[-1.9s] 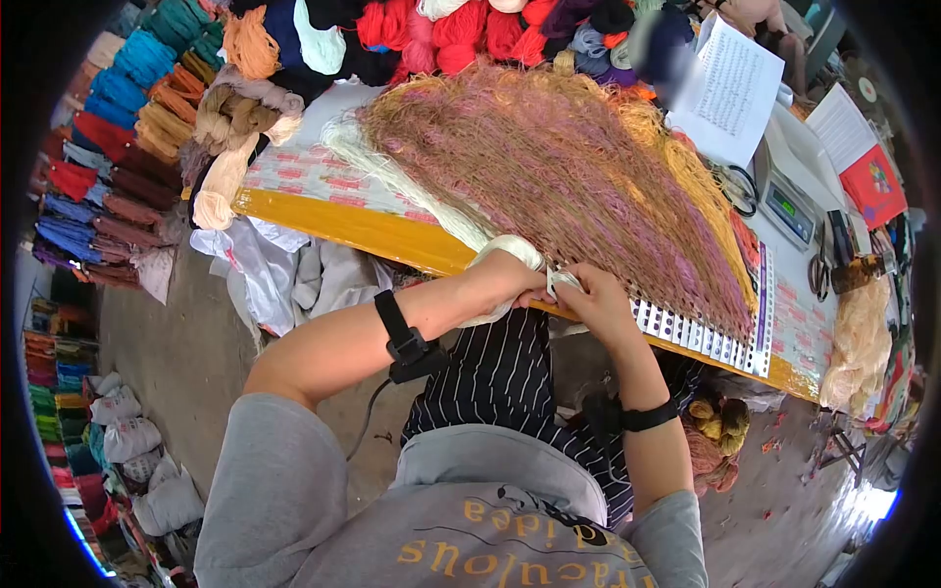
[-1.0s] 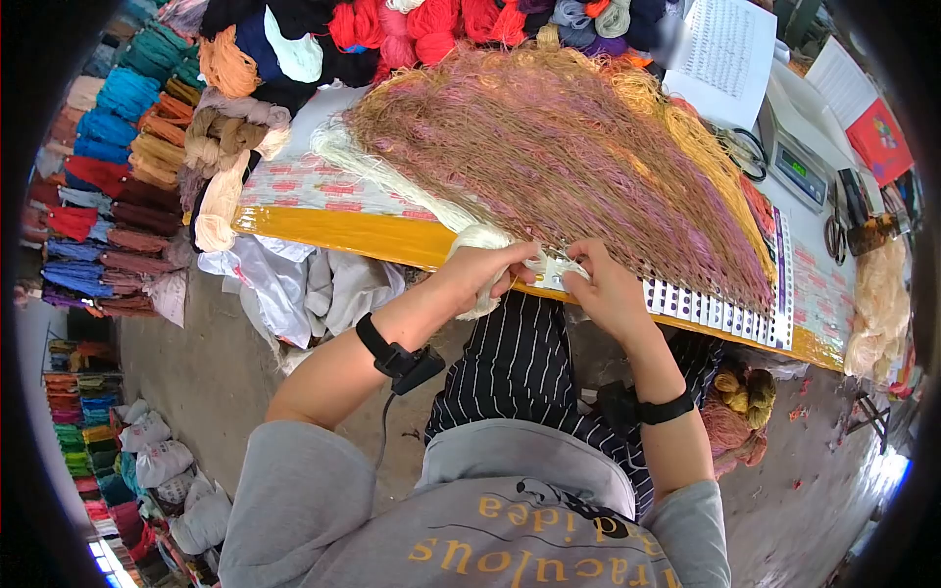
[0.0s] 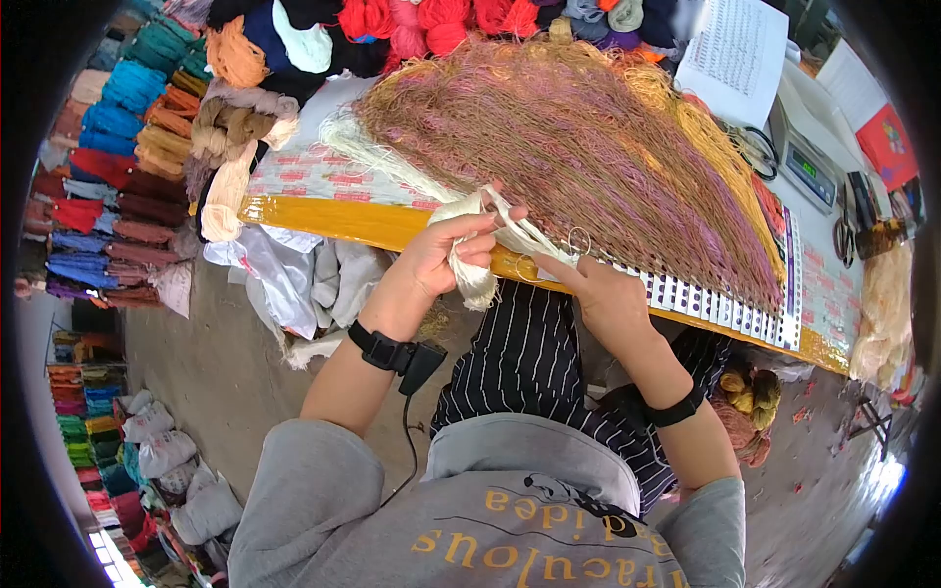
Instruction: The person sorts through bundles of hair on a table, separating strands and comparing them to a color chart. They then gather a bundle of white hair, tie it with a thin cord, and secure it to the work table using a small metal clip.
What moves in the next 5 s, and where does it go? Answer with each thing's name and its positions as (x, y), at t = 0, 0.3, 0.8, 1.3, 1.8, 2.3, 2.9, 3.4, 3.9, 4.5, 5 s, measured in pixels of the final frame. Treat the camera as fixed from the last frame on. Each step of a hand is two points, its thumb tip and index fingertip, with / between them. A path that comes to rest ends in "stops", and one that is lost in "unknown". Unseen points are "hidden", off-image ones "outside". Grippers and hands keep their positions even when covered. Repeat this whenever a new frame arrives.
thick white thread skein: (469, 253) (467, 254) (494, 244) (449, 254) (520, 243) (479, 252) (392, 208) (341, 206) (400, 209) (459, 217) (424, 205)
thin bunch of white threads: (526, 235) (519, 232) (536, 238) (513, 228) (566, 251) (540, 236) (488, 197) (462, 190) (451, 198) (423, 172) (467, 203)
left hand: (486, 220)/(500, 184) (484, 215)/(502, 182) (545, 260)/(540, 254) (472, 219)/(508, 191) (561, 267)/(576, 238) (486, 198)/(504, 214) (373, 115)/(399, 107) (336, 115)/(358, 117) (449, 190)/(414, 152) (501, 229)/(501, 217) (466, 199)/(456, 158)
right hand: (580, 286)/(548, 256) (571, 281)/(529, 257) (578, 278)/(554, 231) (577, 269)/(576, 240) (596, 261)/(602, 236) (589, 262)/(589, 246) (588, 261)/(589, 250) (551, 267)/(577, 267) (557, 269)/(564, 269) (557, 271)/(566, 273) (559, 277)/(578, 262)

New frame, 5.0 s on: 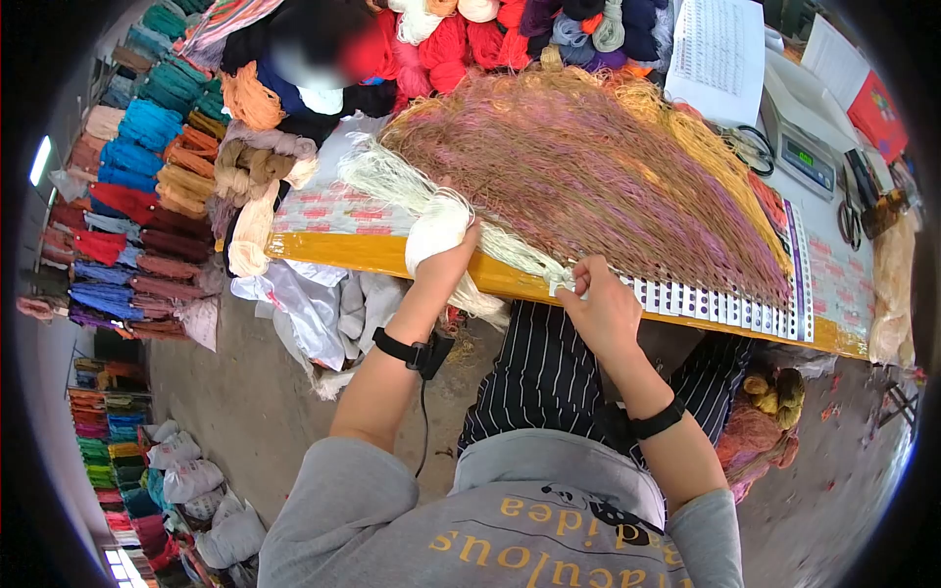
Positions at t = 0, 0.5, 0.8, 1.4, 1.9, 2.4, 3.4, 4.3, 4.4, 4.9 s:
thick white thread skein: (440, 235) (435, 231) (486, 265) (472, 327) (544, 322) (519, 312) stops
thin bunch of white threads: (478, 231) (483, 232) (450, 215) (450, 215) hidden hidden hidden hidden hidden hidden
thin bunch of white threads: hidden hidden hidden hidden (600, 306) (597, 332) (597, 338) (603, 357) (603, 357) (597, 346)
left hand: (478, 227)/(466, 190) (473, 220)/(469, 191) (534, 271)/(530, 220) (466, 252)/(510, 273) (581, 282)/(622, 288) (555, 271)/(591, 273) (550, 266)/(587, 265) (556, 276)/(593, 284) (556, 276)/(594, 287) (550, 268)/(594, 268)
right hand: (568, 292)/(584, 277) (561, 293)/(582, 268) (558, 293)/(582, 269) (558, 296)/(577, 269) (603, 327)/(600, 331) (642, 333)/(626, 350) (639, 337)/(623, 353) (643, 330)/(632, 344) (649, 328)/(636, 341) (624, 351)/(616, 359)

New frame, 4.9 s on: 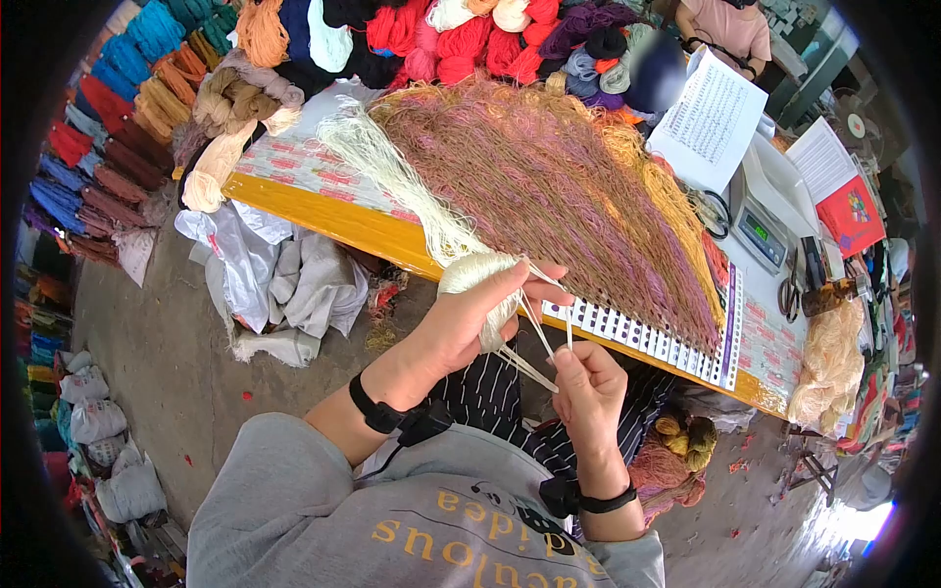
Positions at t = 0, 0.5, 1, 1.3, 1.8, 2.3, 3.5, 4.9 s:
thick white thread skein: (479, 288) (476, 288) (483, 301) (492, 316) (486, 304) (486, 304) (492, 318) (485, 316)
thin bunch of white threads: (544, 341) (549, 343) (599, 304) (568, 335) (567, 334) (569, 335) (576, 331) (590, 331)
left hand: (518, 259)/(555, 271) (515, 258)/(552, 268) (514, 262)/(554, 301) (550, 295)/(586, 322) (534, 275)/(565, 284) (537, 279)/(566, 292) (549, 297)/(586, 312) (526, 272)/(571, 308)
right hand: (567, 351)/(557, 358) (583, 346)/(571, 357) (649, 346)/(615, 363) (552, 341)/(548, 336) (588, 338)/(569, 346) (598, 339)/(581, 348) (560, 344)/(554, 334) (638, 332)/(618, 334)

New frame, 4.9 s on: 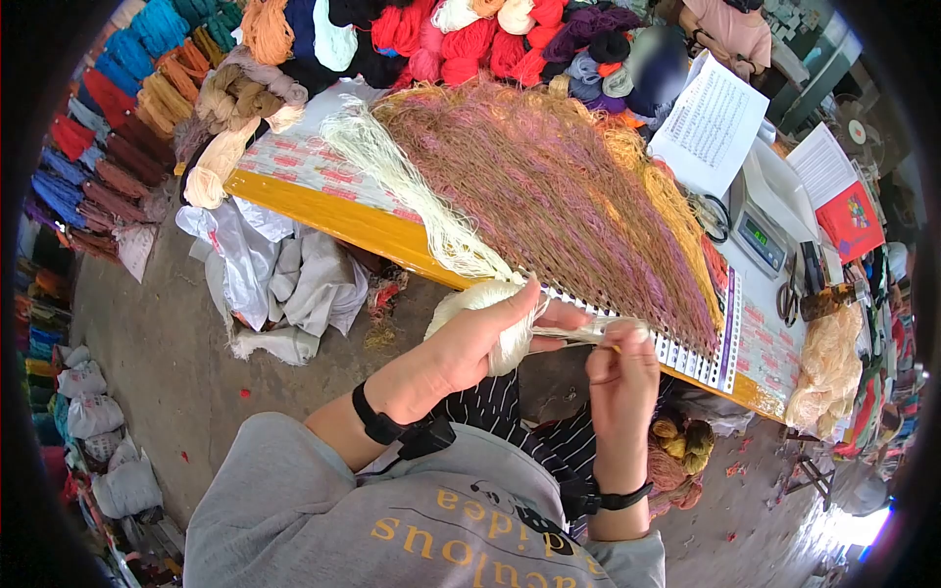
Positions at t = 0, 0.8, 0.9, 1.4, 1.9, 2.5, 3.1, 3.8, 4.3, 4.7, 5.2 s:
thick white thread skein: (487, 315) (488, 313) (487, 307) (472, 301) (327, 296) (410, 296) (485, 283) (503, 265) (475, 265) (461, 265) (490, 255)
thin bunch of white threads: (591, 331) (576, 334) (576, 334) (548, 355) (588, 356) (584, 306) (550, 293) (548, 292) (540, 291) (512, 263) (526, 263)
left hand: (528, 272)/(572, 308) (534, 278)/(571, 287) (528, 274)/(564, 284) (505, 272)/(538, 299) (284, 248)/(290, 249) (473, 258)/(499, 259) (543, 297)/(541, 295) (540, 292)/(538, 296) (521, 270)/(517, 295) (485, 241)/(506, 247) (521, 268)/(543, 242)
right hand: (637, 333)/(618, 335) (584, 343)/(574, 345) (587, 344)/(577, 347) (572, 374)/(569, 371) (819, 406)/(814, 407) (587, 311)/(595, 299) (565, 292)/(565, 295) (552, 297)/(552, 291) (552, 299)/(562, 286) (551, 295)/(564, 286) (556, 308)/(547, 286)

